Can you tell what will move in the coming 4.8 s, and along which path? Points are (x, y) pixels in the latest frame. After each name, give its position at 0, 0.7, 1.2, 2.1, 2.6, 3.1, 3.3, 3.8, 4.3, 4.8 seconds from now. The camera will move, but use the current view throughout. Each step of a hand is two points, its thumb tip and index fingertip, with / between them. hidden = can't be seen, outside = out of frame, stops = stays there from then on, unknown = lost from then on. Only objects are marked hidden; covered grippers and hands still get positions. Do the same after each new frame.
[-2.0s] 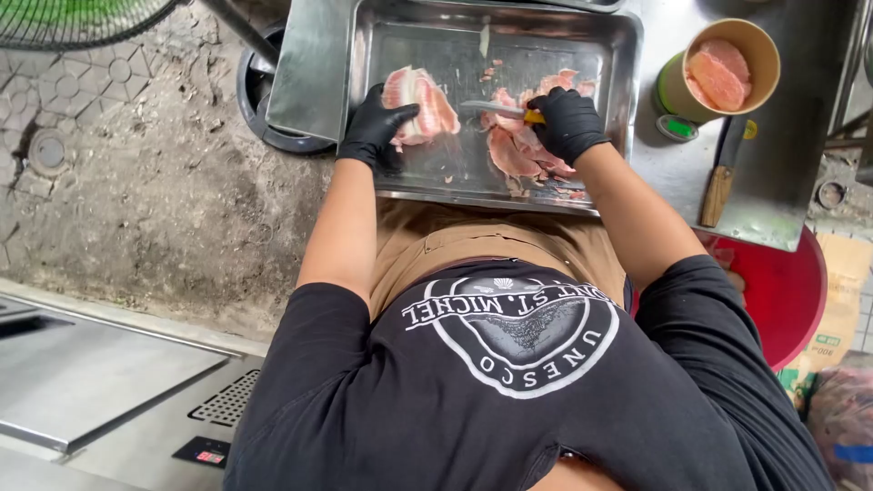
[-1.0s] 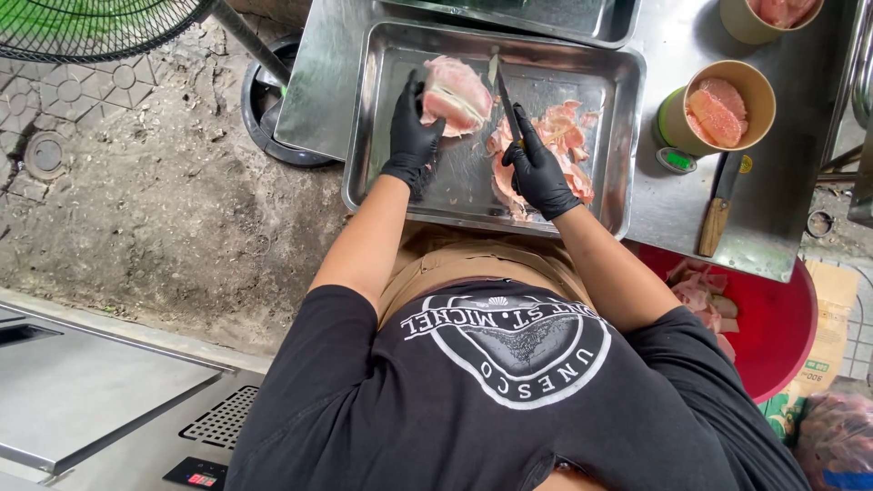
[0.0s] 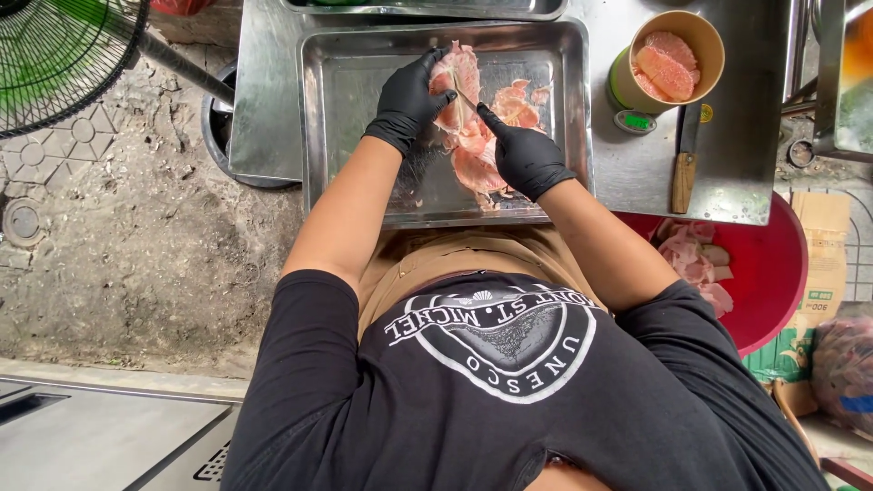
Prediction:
yellow-handled knife: (473, 105) (475, 113) (511, 135) hidden hidden (599, 130) stops
pink pomelo piece with membrane: (456, 87) (455, 86) (418, 72) (469, 115) (465, 98) (482, 81) (493, 74) (539, 39) (461, 123) (463, 82)
pomelo wedge with white pith: hidden hidden hidden hidden hidden (442, 107) (450, 103) (428, 145) (405, 160) (405, 160)
left hand: (453, 95)/(445, 47) (455, 97)/(443, 49) (408, 82)/(388, 39) (451, 104)/(455, 88) (449, 91)/(444, 69) (416, 89)/(427, 75) (406, 94)/(432, 76) (411, 139)/(403, 111) (462, 91)/(480, 101) (446, 83)/(451, 71)
right hand: (504, 144)/(479, 105) (501, 155)/(475, 113) (509, 145)/(503, 107) (485, 109)/(495, 59) (478, 92)/(501, 40) (493, 80)/(477, 66) (510, 71)/(476, 64) (546, 35)/(548, 14) (475, 136)/(457, 84) (474, 69)/(487, 31)

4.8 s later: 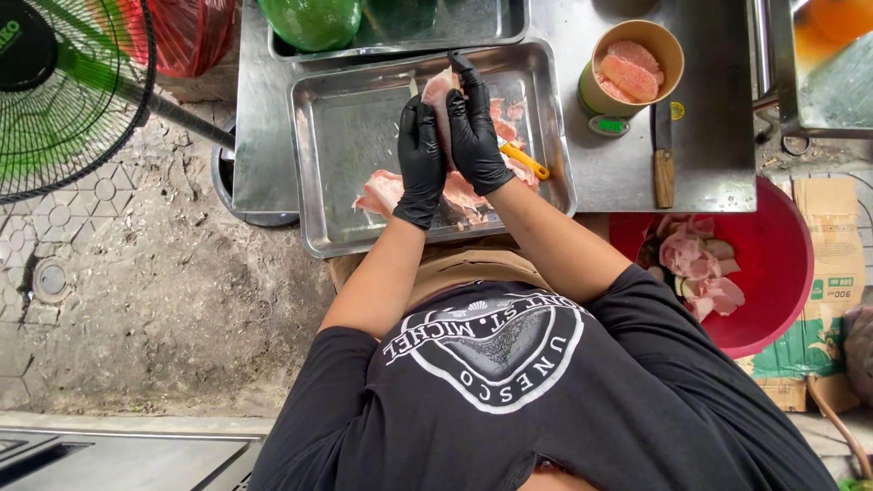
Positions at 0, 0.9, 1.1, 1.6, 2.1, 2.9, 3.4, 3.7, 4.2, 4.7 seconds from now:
pink pomelo piece with membrane: (442, 109) (459, 110) (483, 81) (593, 40) (608, 21) (521, 72) (510, 85) stops
peeled pink pomelo segment: hidden hidden hidden (640, 34) (658, 10) (622, 69) (610, 76) (607, 71) (597, 68) (605, 76)
left hand: (426, 112)/(430, 99) (426, 91)/(446, 85) (479, 73)/(474, 56) (593, 3)/(608, 15) (615, 20)/(607, 21) (514, 49)/(520, 38) (506, 66)/(510, 56) (508, 68)/(509, 58) (505, 68)/(508, 58) (499, 67)/(506, 61)
right hand: (450, 96)/(458, 60) (484, 76)/(478, 56) (504, 55)/(498, 36) outside (630, 3)/outside (619, 38)/(629, 28) (602, 44)/(605, 45) (600, 41)/(603, 39) (580, 57)/(586, 60) (612, 57)/(623, 52)

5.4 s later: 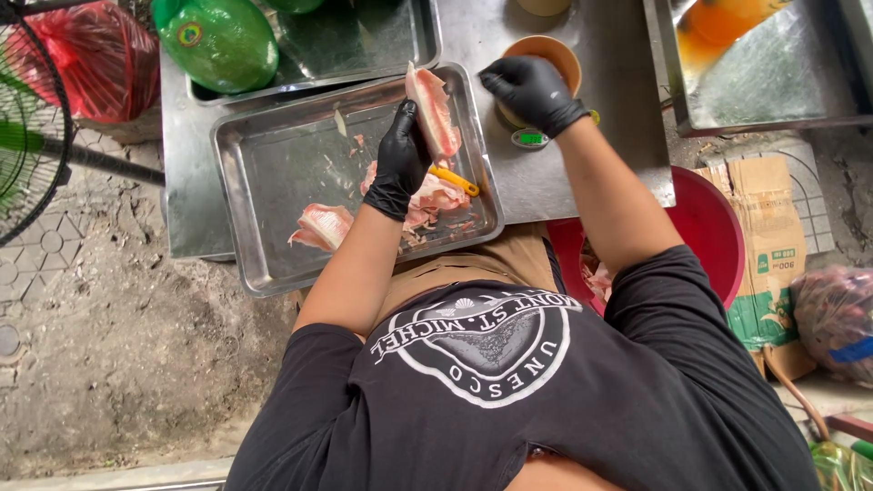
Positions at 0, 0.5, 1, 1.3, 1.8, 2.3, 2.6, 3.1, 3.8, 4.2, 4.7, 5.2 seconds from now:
yellow-handled knife: (442, 175) (436, 164) (387, 177) (356, 192) (346, 180) (356, 169) (357, 152) (355, 156) (367, 145) (379, 140) (400, 175) (426, 176)
pink pomelo piece with membrane: (434, 113) (320, 131) (342, 143) (350, 137) (356, 137) (350, 151) (351, 153) (352, 156) (363, 167) (363, 172) (365, 190) (295, 173)
left hand: (407, 107)/(427, 98) (296, 130)/(322, 112) (320, 144)/(337, 130) (331, 140)/(351, 134) (339, 146)/(354, 141) (325, 146)/(348, 144) (333, 145)/(355, 142) (328, 153)/(345, 137) (338, 163)/(352, 146) (344, 163)/(360, 151) (349, 181)/(371, 169) (288, 176)/(289, 140)
right hand: (484, 83)/(483, 79) (447, 174)/(438, 161) (397, 184)/(385, 164) (381, 203)/(353, 167) (374, 196)/(347, 157) (390, 185)/(352, 147) (384, 170)/(354, 134) (379, 176)/(359, 125) (384, 159)/(369, 110) (391, 133)/(378, 143) (403, 163)/(398, 178) (434, 160)/(430, 175)

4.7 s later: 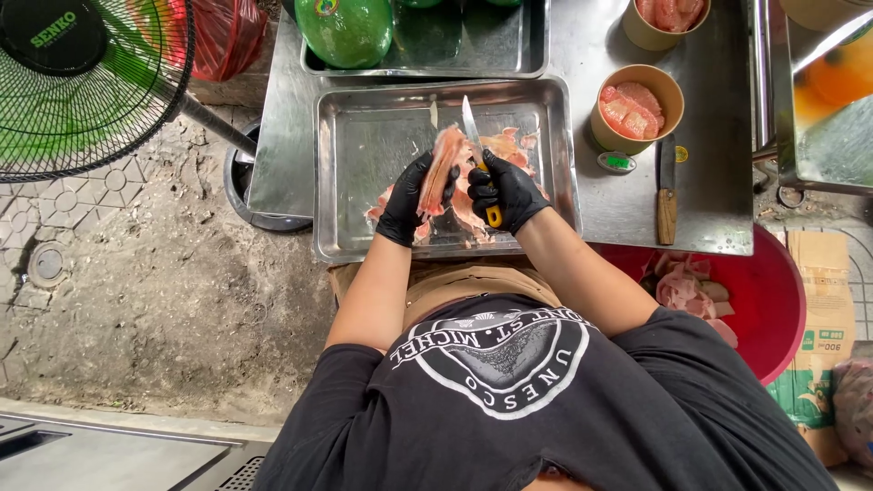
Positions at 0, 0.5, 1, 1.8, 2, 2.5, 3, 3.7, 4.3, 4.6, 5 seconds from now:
yellow-handled knife: (480, 161) (500, 168) (502, 133) (488, 140) (486, 142) (492, 125) (501, 125) (473, 120) (476, 141) (481, 139) (483, 121)
pink pomelo piece with membrane: (441, 169) (384, 137) (448, 140) (465, 137) (465, 143) (474, 151) (432, 143) (436, 132) (437, 134) (439, 132) (457, 137)
left hand: (429, 157)/(450, 150) (379, 138)/(383, 104) (424, 94)/(452, 118) (474, 155)/(469, 121) (475, 159)/(470, 124) (474, 179)/(482, 148) (441, 152)/(441, 127) (411, 129)/(440, 114) (415, 132)/(423, 107) (441, 130)/(432, 107) (458, 146)/(439, 118)
right hand: (484, 150)/(476, 164) (510, 155)/(503, 168) (467, 157)/(475, 110) (500, 160)/(497, 110) (499, 162)/(493, 116) (507, 141)/(494, 128) (509, 131)/(499, 126) (462, 143)/(459, 124) (460, 155)/(456, 147) (460, 154)/(465, 150) (472, 129)/(474, 130)

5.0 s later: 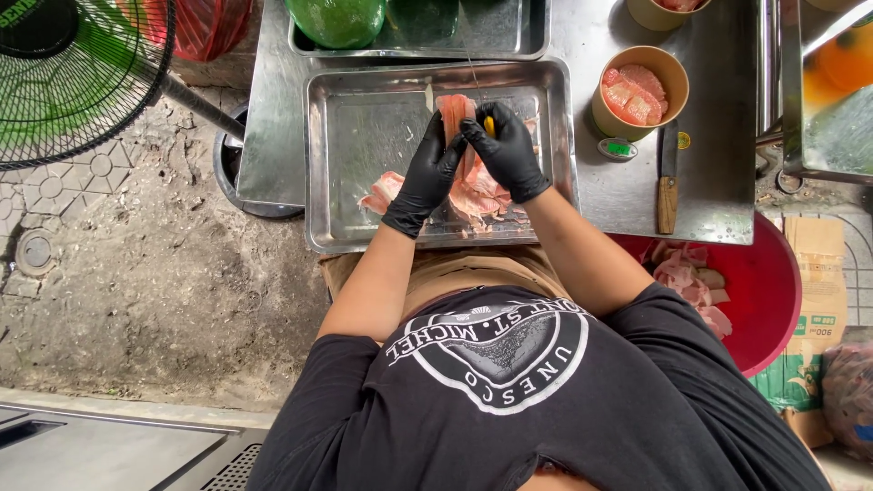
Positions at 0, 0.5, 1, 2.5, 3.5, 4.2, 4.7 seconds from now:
yellow-handled knife: (484, 113) (496, 93) (497, 138) hidden (542, 155) stops
pink pomelo piece with membrane: (457, 130) (448, 146) (402, 117) (434, 124) (446, 123) (469, 122) (471, 130)
left hand: (458, 139)/(438, 109) (455, 136)/(447, 108) (386, 111)/(375, 88) (419, 124)/(417, 98) (443, 141)/(429, 102) (469, 150)/(459, 103) (462, 147)/(460, 104)
right hand: (473, 121)/(474, 122) (481, 113)/(477, 117) (474, 147)/(500, 154) (489, 126)/(502, 125) (463, 142)/(463, 103) (469, 128)/(475, 89) (485, 119)/(487, 88)

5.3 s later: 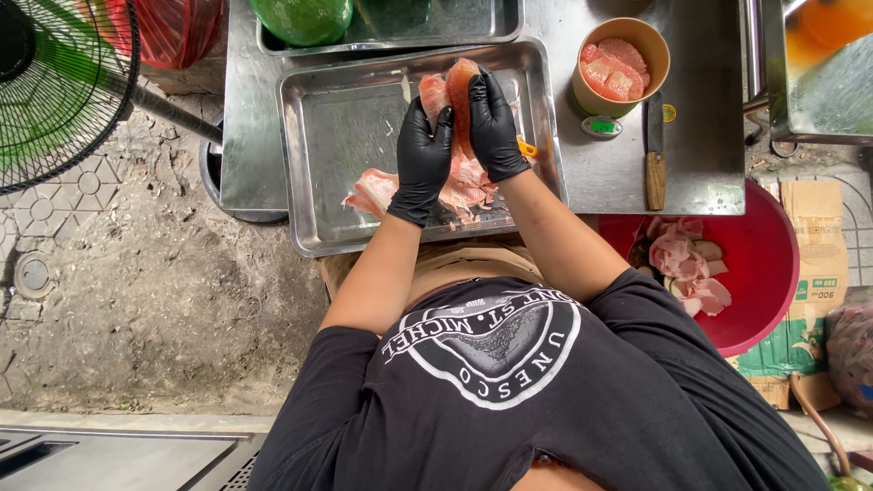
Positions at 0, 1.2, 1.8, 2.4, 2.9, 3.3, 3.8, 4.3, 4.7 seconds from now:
pink pomelo piece with membrane: (445, 104) (461, 115) (448, 107) (363, 112) (379, 122) (383, 125) (394, 130) (399, 128) (416, 125)
peeled pink pomelo segment: hidden (514, 89) (517, 94) (644, 14) (631, 27) (636, 38) stops
brown paper cup: (621, 67) (621, 67) (621, 67) (621, 67) (621, 67) (621, 67) (618, 64) (615, 58) (607, 56)
left hand: (449, 110)/(443, 90) (465, 119)/(466, 97) (448, 115)/(439, 94) (362, 109)/(360, 91) (381, 119)/(384, 108) (386, 121)/(390, 109) (394, 126)/(395, 110) (401, 124)/(404, 108) (416, 121)/(418, 103)
right hand: (470, 86)/(465, 64) (484, 90)/(502, 52) (498, 72)/(500, 57) (594, 41)/(625, 5) (592, 45)/(616, 11) (663, 4)/(665, 9) (626, 70)/(635, 56) (617, 40)/(619, 37) (611, 42)/(615, 34)

